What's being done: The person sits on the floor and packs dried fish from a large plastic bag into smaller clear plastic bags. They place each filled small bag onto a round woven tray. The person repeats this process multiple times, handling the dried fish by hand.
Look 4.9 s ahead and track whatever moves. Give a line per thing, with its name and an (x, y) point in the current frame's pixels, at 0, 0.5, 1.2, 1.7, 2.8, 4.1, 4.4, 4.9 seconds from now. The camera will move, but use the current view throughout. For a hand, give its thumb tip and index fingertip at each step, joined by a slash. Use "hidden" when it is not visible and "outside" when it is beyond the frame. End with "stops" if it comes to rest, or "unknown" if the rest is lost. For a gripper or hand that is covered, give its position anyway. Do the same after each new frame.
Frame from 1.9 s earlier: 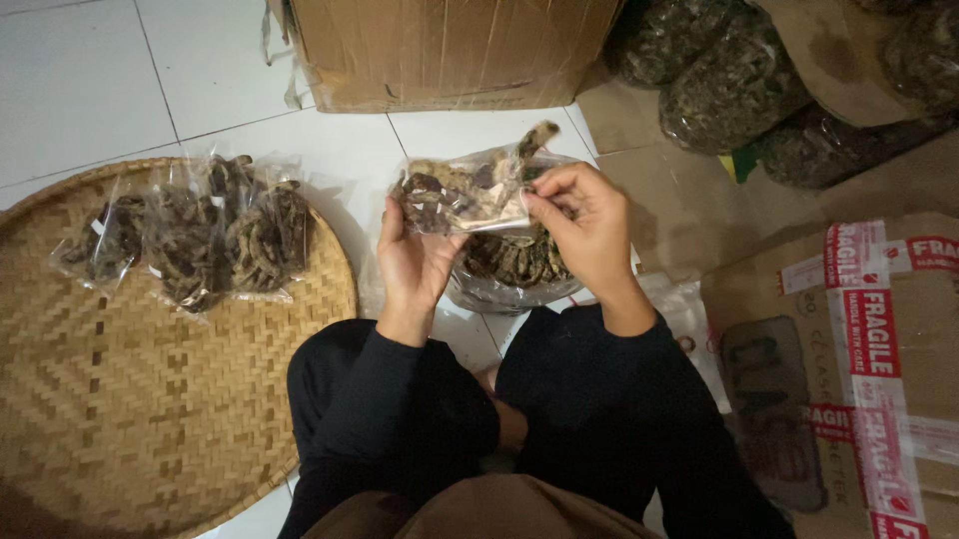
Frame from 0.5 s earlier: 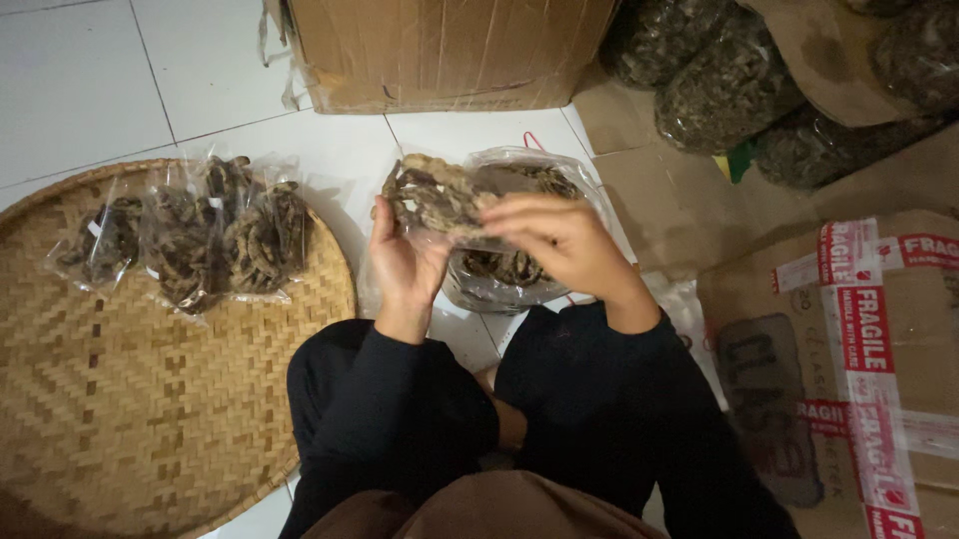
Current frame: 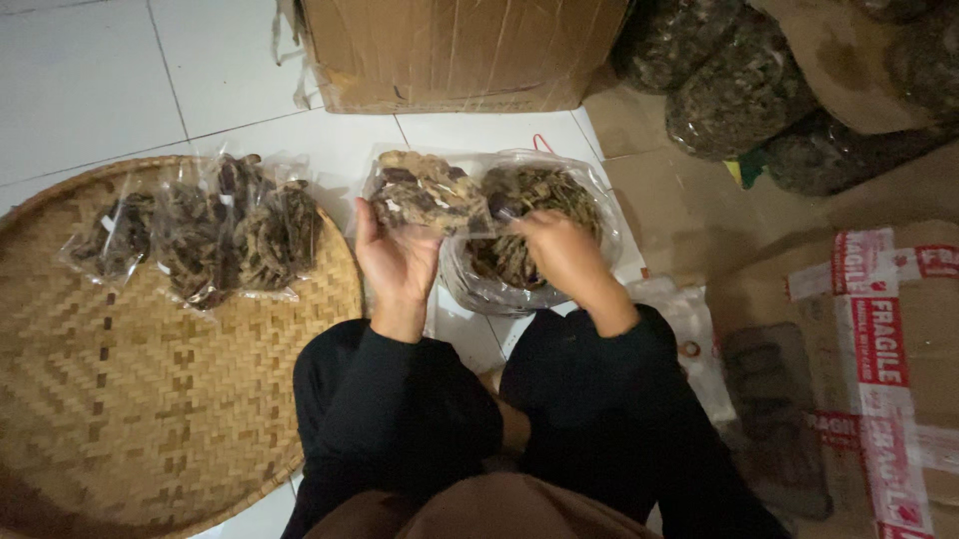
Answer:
small clear plastic bag: (432, 195) (458, 203) (469, 207) (450, 203) (441, 194) (316, 198) (238, 221) (260, 248)
handful of dried fish: hidden (549, 242) (484, 239) (462, 234) (448, 225) hidden hidden hidden
left hand: (354, 192)/(391, 162) (376, 192)/(428, 159) (443, 200)/(449, 184) (415, 201)/(433, 187) (361, 195)/(406, 160) (277, 223)/(301, 195) (208, 241)/(199, 246) (229, 270)/(248, 283)
right hand: (517, 234)/(507, 218) (602, 267)/(595, 240) (531, 264)/(507, 245) (528, 247)/(501, 229) (539, 232)/(538, 218) (518, 228)/(513, 210) (557, 230)/(551, 217) (613, 243)/(609, 233)

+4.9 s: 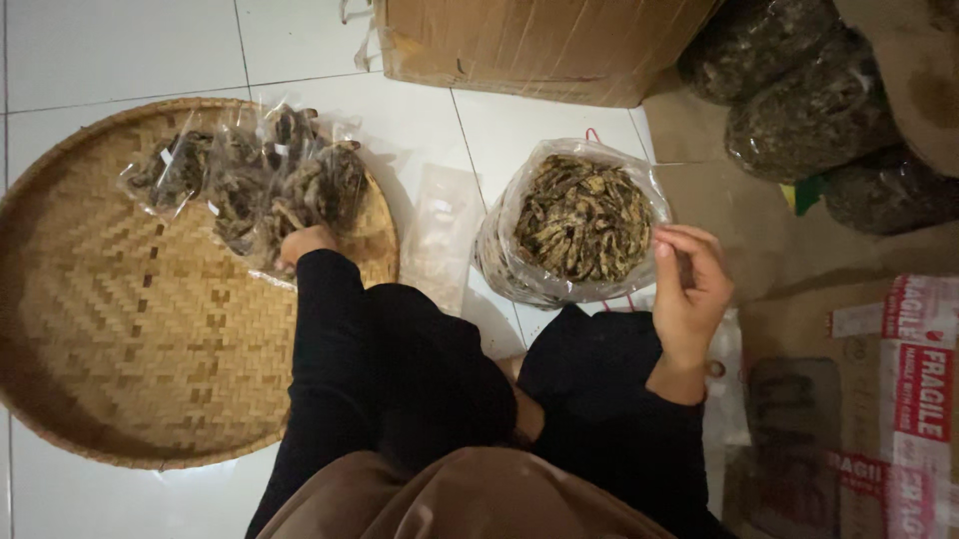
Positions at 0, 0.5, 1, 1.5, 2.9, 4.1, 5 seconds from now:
small clear plastic bag: hidden hidden (445, 219) (437, 181) (576, 264) (523, 185) (652, 253)
left hand: (275, 220)/(289, 235) (446, 190)/(418, 159) (416, 199)/(417, 202) (422, 165)/(411, 157) (517, 256)/(520, 218) (492, 224)/(469, 230) (600, 359)/(635, 317)
right hand: (661, 245)/(659, 235) (687, 261)/(704, 251) (678, 265)/(698, 263) (671, 267)/(692, 262) (681, 245)/(715, 234) (526, 279)/(509, 246) (630, 271)/(672, 204)

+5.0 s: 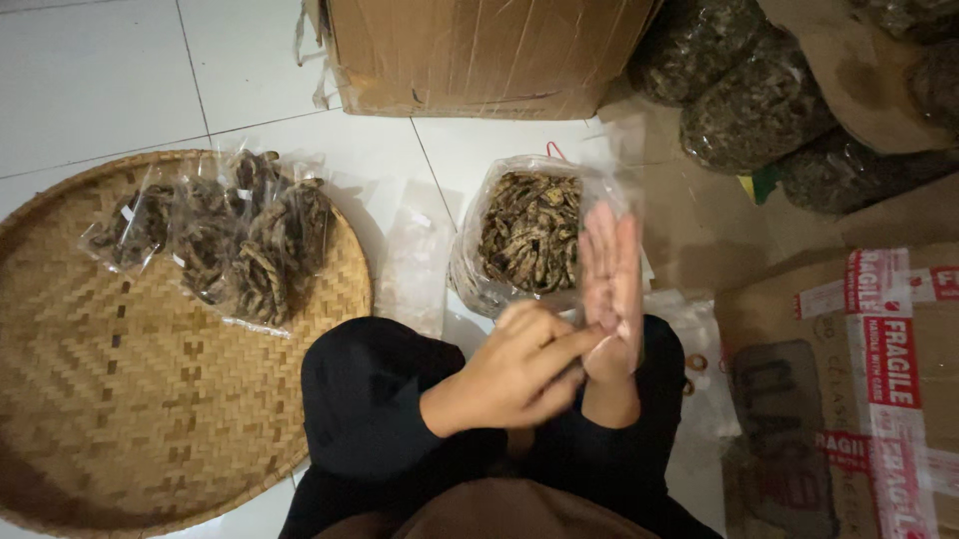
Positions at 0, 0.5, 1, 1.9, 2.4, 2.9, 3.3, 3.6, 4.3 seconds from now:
small clear plastic bag: (611, 262) (540, 288) (382, 233) (402, 228) (418, 192) (424, 183) (445, 190) (454, 187) (465, 179)
handful of dried fish: hidden hidden hidden hidden hidden (601, 134) (597, 109) (567, 113) (520, 156)
left hand: (576, 371)/(601, 328) (562, 347)/(508, 216) (295, 217)/(308, 195) (324, 223)/(349, 213) (341, 194)/(377, 189) (350, 200)/(384, 205) (363, 208)/(406, 206) (367, 208)/(420, 212) (368, 207)/(416, 182)
right hand: (592, 281)/(623, 213) (499, 308)/(505, 238) (538, 231)/(530, 217) (521, 202)/(500, 173) (536, 209)/(513, 190) (577, 150)/(575, 122) (584, 111)/(601, 66) (566, 120)/(567, 78) (501, 188)/(494, 137)

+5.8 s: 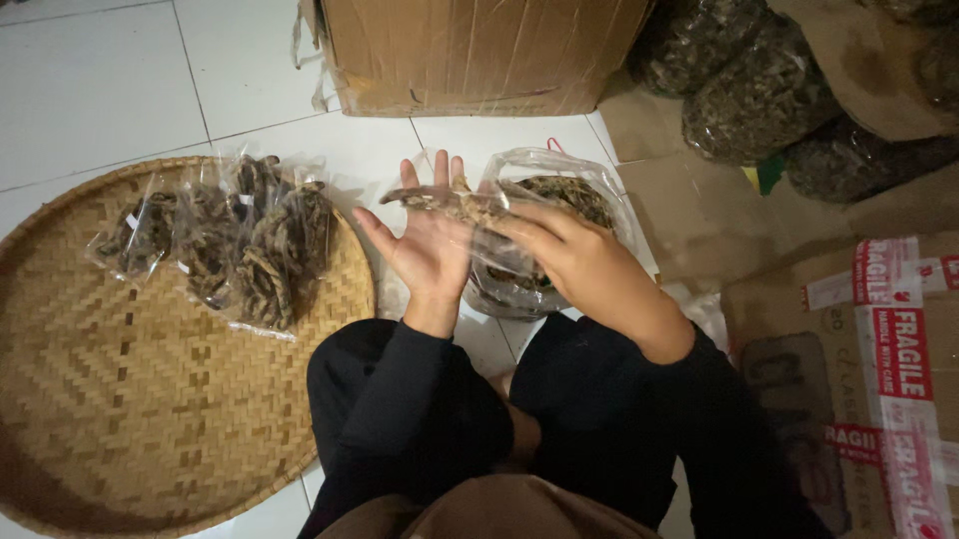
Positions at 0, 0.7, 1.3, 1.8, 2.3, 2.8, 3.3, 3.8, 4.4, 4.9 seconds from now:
small clear plastic bag: (457, 213) (467, 205) (461, 203) (460, 206) (456, 203) (419, 183) (425, 184) (429, 188) (463, 203) (455, 202)
handful of dried fish: (457, 205) (460, 211) (450, 207) (447, 206) (437, 198) (400, 198) (406, 198) (409, 201) (435, 196) (425, 204)
handful of dried fish: hidden hidden hidden hidden hidden hidden hidden (526, 220) (499, 206) (488, 206)
left hand: (357, 212)/(409, 162) (378, 192)/(392, 154) (397, 197)/(411, 173) (406, 194)/(421, 166) (421, 195)/(454, 170) (369, 193)/(390, 169) (371, 195)/(391, 176) (376, 195)/(405, 171) (425, 197)/(457, 167) (399, 189)/(450, 163)
right hand: (526, 258)/(506, 231) (533, 228)/(533, 212) (517, 265)/(496, 251) (511, 234)/(499, 219) (499, 238)/(471, 223) (522, 266)/(502, 216) (514, 261)/(507, 230) (548, 230)/(539, 218) (524, 227)/(525, 220) (495, 223)/(512, 198)

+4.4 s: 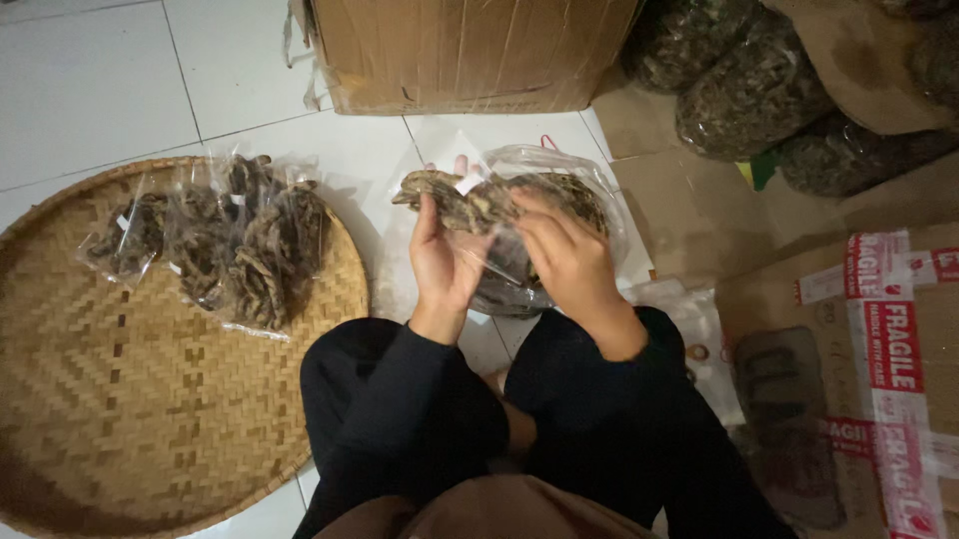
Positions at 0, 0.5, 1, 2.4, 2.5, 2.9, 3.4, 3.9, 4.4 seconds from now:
small clear plastic bag: (458, 201) (451, 201) (465, 200) (405, 181) (407, 181) (406, 182) (411, 180) (416, 184) (418, 186)
handful of dried fish: (494, 204) (484, 204) (466, 172) hidden hidden hidden hidden hidden hidden
handful of dried fish: hidden hidden hidden hidden hidden hidden (550, 189) (551, 229) (541, 198)
left hand: (420, 195)/(452, 165) (395, 188)/(445, 161) (425, 195)/(468, 171) (359, 198)/(385, 170) (361, 197)/(387, 171) (360, 200)/(386, 173) (366, 197)/(392, 171) (374, 198)/(397, 172) (375, 198)/(398, 173)
right hand: (520, 225)/(520, 218) (491, 221)/(507, 195) (500, 215)/(484, 197) (505, 242)/(490, 193) (507, 239)/(492, 198) (513, 221)/(495, 207) (563, 212)/(566, 179) (568, 241)/(561, 215) (582, 202)/(568, 190)

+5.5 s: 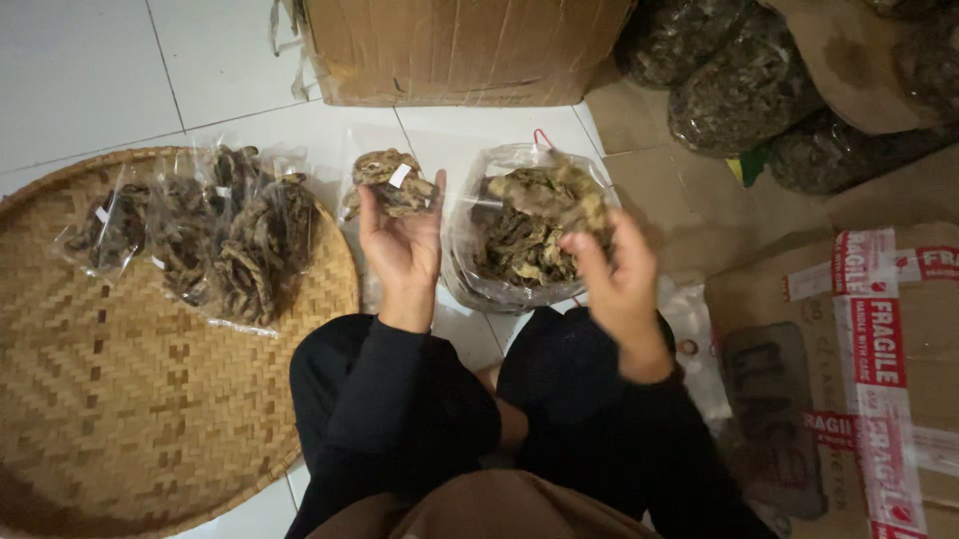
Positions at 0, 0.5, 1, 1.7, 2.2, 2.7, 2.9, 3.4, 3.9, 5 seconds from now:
small clear plastic bag: (408, 183) (460, 204) (463, 210) (462, 204) (464, 198) (448, 195) (445, 191) (471, 203) (468, 192) (466, 187)
handful of dried fish: (554, 199) (524, 204) (498, 220) (492, 211) (465, 168) hidden hidden hidden hidden hidden
left hand: (358, 188)/(377, 163) (415, 198)/(445, 175) (411, 196)/(456, 171) (402, 192)/(435, 161) (421, 200)/(463, 172) (390, 193)/(429, 161) (392, 192)/(430, 160) (421, 203)/(468, 174) (411, 192)/(443, 168) (426, 197)/(466, 176)
right hand: (581, 238)/(580, 217) (527, 238)/(542, 222) (523, 223)/(531, 221) (522, 232)/(529, 214) (520, 234)/(501, 195) (546, 258)/(546, 246) (576, 246)/(575, 238) (530, 239)/(538, 219) (536, 228)/(539, 204) (521, 220)/(499, 199)

